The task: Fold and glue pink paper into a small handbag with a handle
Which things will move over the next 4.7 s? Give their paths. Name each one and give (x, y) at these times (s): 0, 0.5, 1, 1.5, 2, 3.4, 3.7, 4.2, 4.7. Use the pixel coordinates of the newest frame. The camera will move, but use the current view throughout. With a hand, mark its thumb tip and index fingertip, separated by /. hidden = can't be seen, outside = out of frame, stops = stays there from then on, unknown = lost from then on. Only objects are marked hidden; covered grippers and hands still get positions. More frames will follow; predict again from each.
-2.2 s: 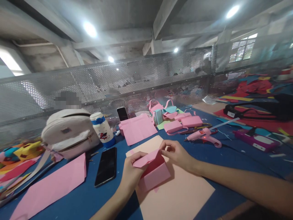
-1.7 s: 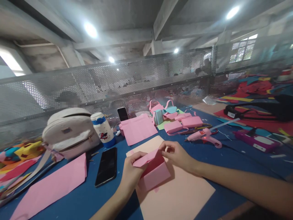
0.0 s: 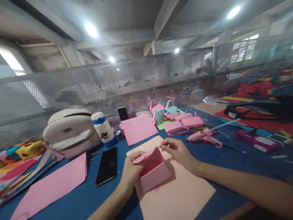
right hand: (161, 146)/(161, 149) (159, 150)/(160, 151) (159, 149)/(161, 155) (159, 149)/(160, 154) (160, 147)/(161, 151) (162, 142)/(167, 150) (162, 142)/(168, 151) (159, 145)/(163, 148) (160, 146)/(164, 149)

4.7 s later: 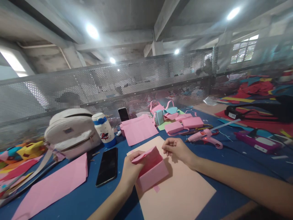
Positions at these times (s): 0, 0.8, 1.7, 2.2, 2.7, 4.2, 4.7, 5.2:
right hand: (161, 147)/(164, 150) (161, 148)/(160, 148) (164, 138)/(172, 147) (173, 146)/(186, 153) unknown

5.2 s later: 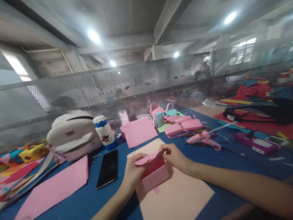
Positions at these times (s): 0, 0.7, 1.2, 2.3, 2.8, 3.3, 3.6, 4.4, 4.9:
pink paper handbag with handle: (153, 170) (152, 171) (154, 169) (156, 167) (159, 170) (160, 168) (159, 160) (156, 161) (153, 166)
left hand: (148, 163)/(153, 160) (147, 163)/(151, 160) (144, 163)/(150, 156) (148, 164)/(155, 158) (147, 164)/(146, 165) (143, 151)/(146, 150) (150, 159)/(149, 148) (147, 154)/(147, 149) (145, 153)/(148, 150)
right hand: (160, 156)/(160, 158) (157, 153)/(161, 156) (158, 149)/(162, 154) (157, 154)/(156, 155) (157, 156)/(156, 154) (165, 153)/(160, 153) (169, 153)/(164, 155) (162, 157)/(155, 155) (165, 162)/(149, 152)

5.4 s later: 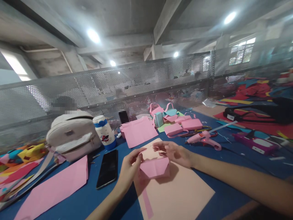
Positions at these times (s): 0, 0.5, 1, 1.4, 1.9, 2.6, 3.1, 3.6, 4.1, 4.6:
left hand: (143, 153)/(147, 150) (148, 156)/(150, 149) (152, 164)/(151, 148) (150, 160)/(149, 150) (151, 161)/(146, 146) (149, 160)/(149, 150) (155, 171)/(150, 147) (156, 195)/(155, 149) (157, 195)/(153, 145) (160, 196)/(154, 147)
right hand: (165, 148)/(153, 146) (160, 175)/(149, 158) (159, 157)/(155, 155) (158, 156)/(156, 155) (159, 152)/(158, 152) (159, 150)/(158, 152) (160, 148)/(156, 152) (161, 155)/(155, 152) (163, 156)/(154, 147) (161, 155)/(154, 146)

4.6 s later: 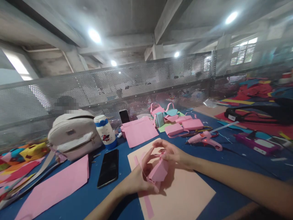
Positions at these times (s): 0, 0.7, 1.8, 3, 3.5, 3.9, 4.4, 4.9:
pink paper handbag with handle: (157, 170) (156, 167) (156, 161) (152, 159) (150, 153) stops
narrow pink paper strip: (147, 200) (147, 200) (147, 200) (147, 200) (147, 200) (144, 188) (153, 175) (166, 174)
left hand: (161, 195)/(154, 146) (161, 194)/(155, 148) (160, 174)/(149, 144) (158, 174)/(150, 145) (147, 152)/(150, 149) (137, 160)/(138, 158) (136, 169)/(136, 166) (147, 163)/(142, 167)
right hand: (162, 155)/(155, 145) (159, 152)/(157, 148) (160, 159)/(156, 158) (158, 156)/(160, 159) (159, 156)/(153, 147) (162, 157)/(156, 157) (161, 156)/(158, 161) (158, 174)/(152, 177)

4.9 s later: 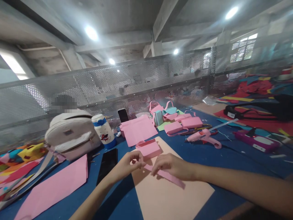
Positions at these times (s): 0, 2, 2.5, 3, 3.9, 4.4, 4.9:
narrow pink paper strip: (164, 174) (170, 172) (164, 178) (164, 178) (167, 176) (167, 177) (168, 180)
right hand: (156, 173)/(151, 176) (170, 167)/(168, 169) (169, 173)/(167, 177) (168, 172)/(165, 177) (168, 180)/(164, 171) (168, 173)/(165, 168) (172, 183)/(170, 174)

